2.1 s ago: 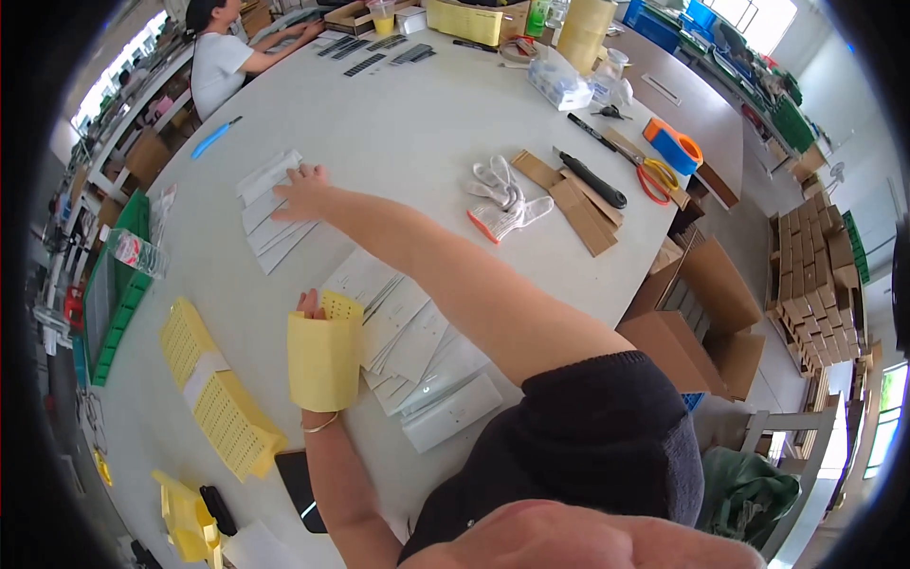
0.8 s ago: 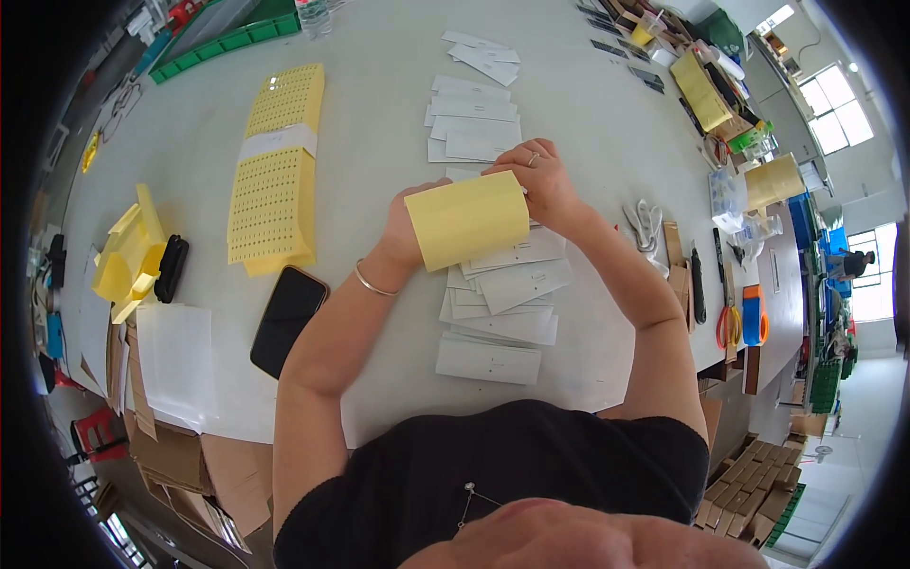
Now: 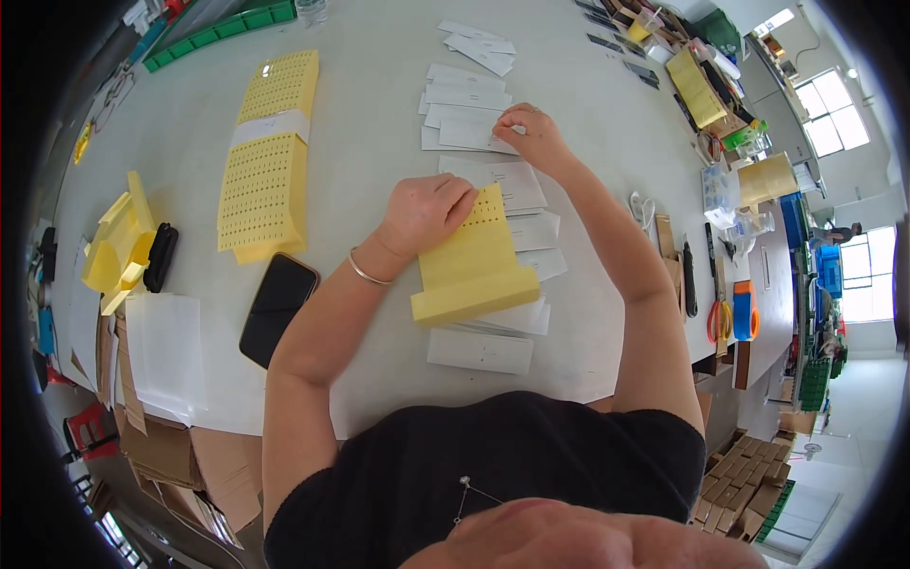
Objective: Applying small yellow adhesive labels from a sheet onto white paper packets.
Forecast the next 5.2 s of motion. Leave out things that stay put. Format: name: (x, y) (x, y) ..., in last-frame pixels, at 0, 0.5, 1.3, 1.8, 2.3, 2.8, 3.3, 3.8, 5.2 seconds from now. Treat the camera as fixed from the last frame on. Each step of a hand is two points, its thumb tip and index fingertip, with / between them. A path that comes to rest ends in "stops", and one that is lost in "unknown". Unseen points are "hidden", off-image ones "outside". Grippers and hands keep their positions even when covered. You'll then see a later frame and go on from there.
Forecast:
yellow label sheet: (472, 259) (465, 254) (473, 256) (461, 237) (476, 242) (482, 249) (478, 247) (479, 265) (489, 241)
white paper packet: (476, 135) (477, 135) (462, 122) stops
left hand: (468, 194)/(461, 195) (468, 200)/(461, 202) (461, 187)/(455, 190) (468, 202)/(453, 207) (463, 196)/(453, 198) (465, 190)/(458, 194) (477, 215)/(469, 211) (470, 201)/(465, 202) (464, 192)/(461, 192)
right hand: (499, 131)/(498, 130) (501, 154)/(497, 123) (489, 135)/(490, 135) (481, 136)/(485, 105) (491, 183)/(488, 175) (480, 132)/(480, 131) (487, 145)/(485, 135) (508, 186)/(506, 179) (502, 150)/(491, 146)

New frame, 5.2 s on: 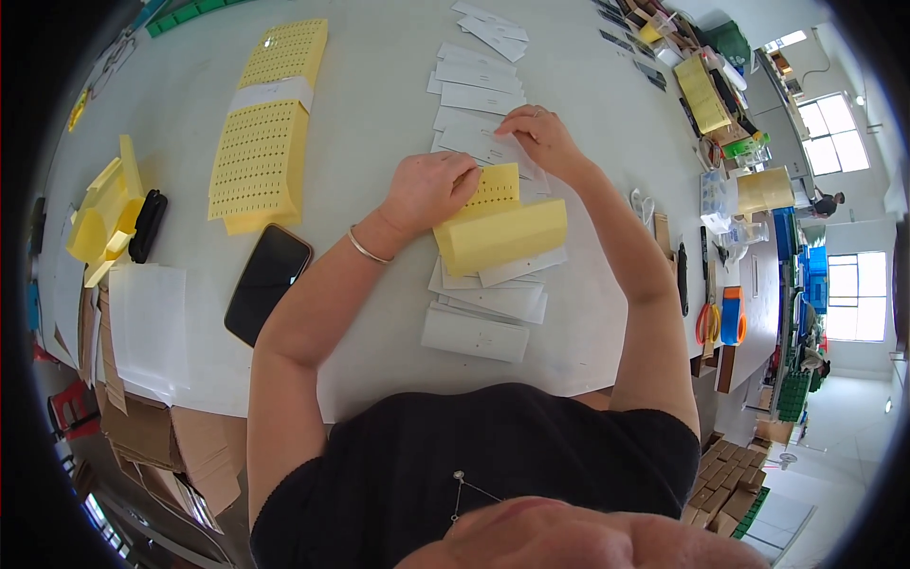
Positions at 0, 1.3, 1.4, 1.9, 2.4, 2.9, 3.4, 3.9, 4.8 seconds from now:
yellow label sheet: (492, 225) (496, 220) (497, 228) (500, 224) (498, 227) (496, 226) (502, 212) (504, 187) (503, 211)
white paper packet: (481, 100) (481, 100) (481, 100) (476, 96) (469, 129) (468, 128) (468, 128) (468, 128) hidden
left hand: (471, 173)/(467, 173) (460, 154)/(456, 158) (462, 158)/(458, 162) (477, 168)/(464, 170) (463, 165)/(459, 168) (460, 161)/(456, 163) (461, 156)/(454, 161) (466, 162)/(457, 165) (456, 155)/(451, 159)
right hand: (511, 136)/(500, 130) (499, 121)/(501, 118) (503, 99)/(505, 99) (499, 107)/(495, 88) (506, 142)/(498, 135) (484, 163)/(483, 159) (489, 71)/(492, 71) (489, 90)/(496, 63) (487, 134)/(487, 130)

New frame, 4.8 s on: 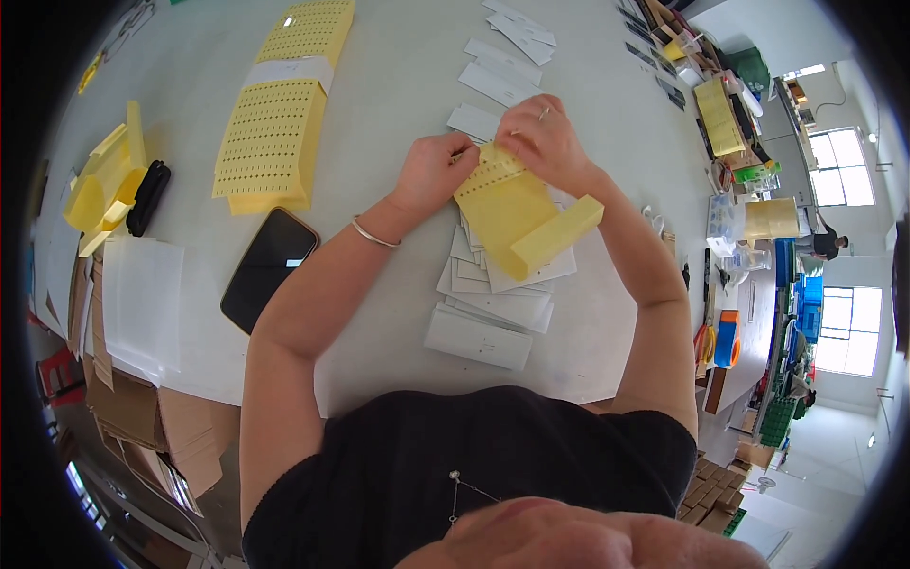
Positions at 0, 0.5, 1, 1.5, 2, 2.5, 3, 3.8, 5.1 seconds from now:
yellow label sheet: (515, 216) (516, 193) (516, 211) (517, 220) (520, 204) (519, 199) (519, 227) (524, 204) (511, 218)
white paper packet: (499, 87) (491, 86) (487, 130) (477, 128) hidden hidden hidden hidden hidden
white paper packet: (502, 63) (502, 63) (502, 63) (502, 63) (502, 87) (486, 120) (475, 122) hidden hidden
white paper packet: hidden hidden (501, 75) (501, 75) (501, 75) (501, 75) (501, 75) (504, 79) (479, 119)
left hand: (473, 155)/(467, 158) (482, 158)/(472, 162) (477, 160)/(472, 164) (477, 159)/(470, 162) (482, 159)/(471, 164) (486, 156)/(473, 165) (479, 145)/(469, 159) (486, 152)/(469, 164) (472, 131)/(462, 150)
right hand: (506, 137)/(507, 132) (505, 99)/(511, 73) (517, 138)/(511, 129) (497, 165)/(498, 159) (517, 95)/(523, 89) (511, 127)/(514, 109) (497, 153)/(497, 147) (514, 84)/(523, 70) (485, 151)/(484, 149)

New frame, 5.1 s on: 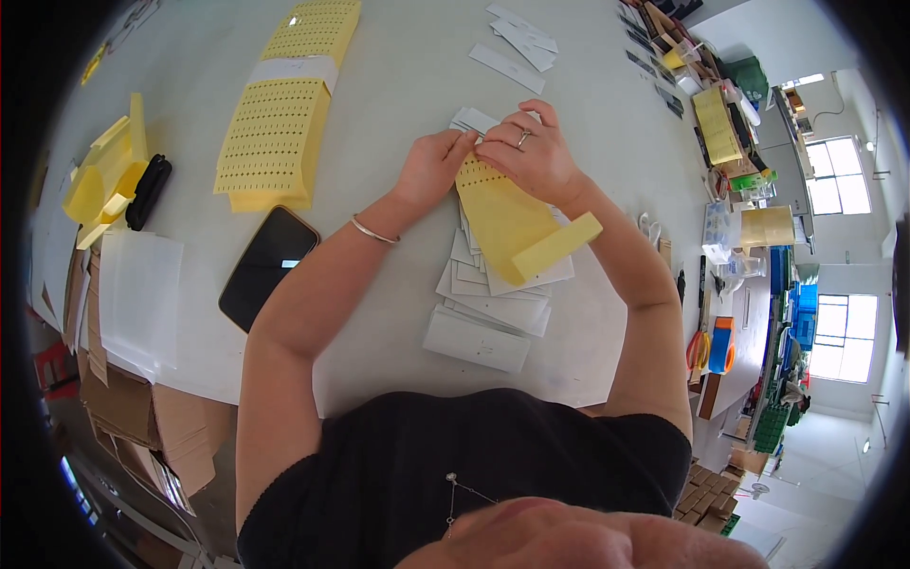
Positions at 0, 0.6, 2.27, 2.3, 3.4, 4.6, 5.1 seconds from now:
yellow label sheet: (512, 222) (519, 213) (519, 205) (520, 205) (514, 216) (517, 199) (514, 214)
white paper packet: (506, 68) (502, 66) (503, 125) (503, 125) (503, 125) hidden hidden
white paper packet: hidden hidden (510, 73) (512, 75) (533, 89) (505, 115) (507, 114)
white paper packet: (522, 26) (522, 26) (494, 48) (496, 51) (515, 57) stops
left hand: (476, 134)/(464, 153) (485, 148)/(462, 166) (486, 167)/(471, 165) (485, 166)/(470, 163) (466, 147)/(463, 148) (473, 151)/(465, 153) (466, 141)/(462, 143)
right hand: (488, 155)/(487, 152) (512, 60)/(517, 59) (517, 83)/(523, 57) (519, 88)/(525, 62) (492, 160)/(495, 158) (521, 125)/(523, 106) (487, 154)/(490, 150)

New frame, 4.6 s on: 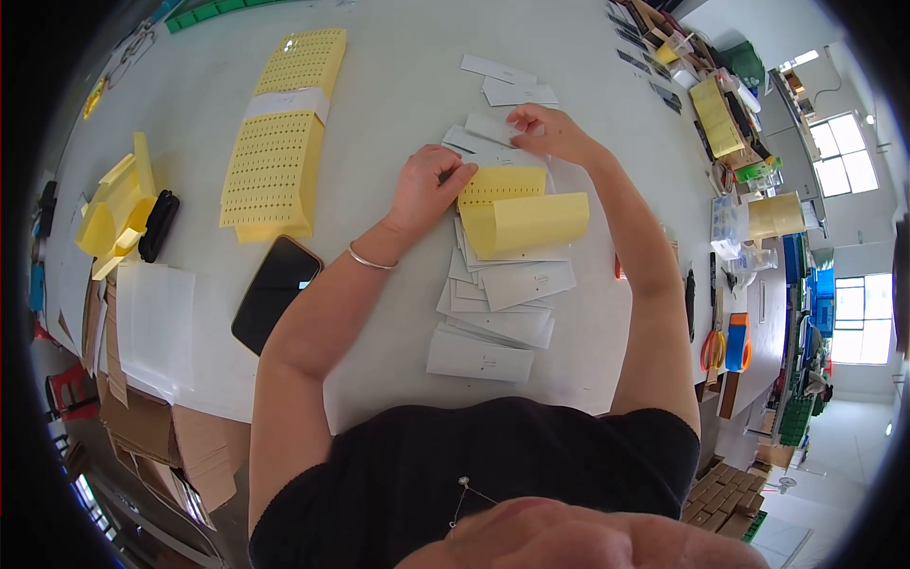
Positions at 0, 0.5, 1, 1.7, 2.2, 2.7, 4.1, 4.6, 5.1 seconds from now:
yellow label sheet: (515, 213) (513, 228) (517, 218) (514, 216) (514, 220) (511, 215) (499, 221) (504, 231) (506, 230)
white paper packet: (519, 94) (519, 94) (519, 94) (511, 93) (486, 116) stops
white paper packet: (543, 112) (543, 112) (543, 112) (526, 98) (512, 99) stops
left hand: (468, 169)/(460, 172) (461, 160)/(458, 162) (463, 160)/(455, 166) (467, 160)/(460, 168) (460, 154)/(457, 163) (454, 151)/(455, 160) (479, 175)/(474, 161) (471, 166)/(463, 166) (462, 161)/(456, 161)
right hand: (516, 138)/(516, 119) (481, 171)/(483, 167) (541, 88)/(541, 86) (530, 114)/(535, 88) (482, 162)/(478, 154) (493, 126)/(495, 122) (500, 180)/(492, 159) (509, 155)/(503, 155) (522, 152)/(518, 140)

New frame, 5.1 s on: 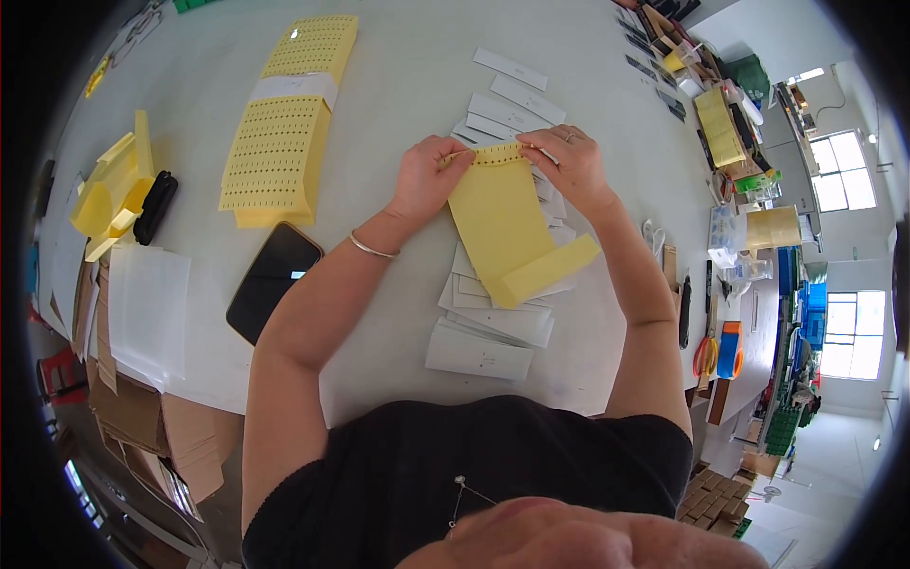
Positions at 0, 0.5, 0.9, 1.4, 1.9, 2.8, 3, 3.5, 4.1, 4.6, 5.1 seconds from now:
yellow label sheet: (509, 228) (507, 230) (505, 221) (505, 222) (493, 202) (332, 20) (212, 73) (196, 151) stops
white paper packet: (510, 68) (510, 68) (510, 68) (506, 62) (524, 101) (501, 67) (501, 67) hidden hidden hidden hidden
left hand: (467, 155)/(461, 155) (464, 152)/(461, 156) (465, 155)/(460, 157) (468, 157)/(461, 157) (444, 136)/(444, 143) (222, 52)/(223, 39) (135, 155)/(140, 133) (335, 383)/(334, 378) (403, 390)/(405, 376) (385, 352)/(383, 336) (311, 347)/(307, 334)
right hand: (528, 150)/(525, 138) (527, 141)/(528, 134) (528, 63)/(529, 64) (523, 76)/(528, 50) (536, 141)/(540, 118) (519, 433)/(521, 434) (530, 440)/(533, 437) (519, 450)/(525, 443) (505, 465)/(495, 461) (494, 461)/(488, 460) (474, 492)/(467, 489)

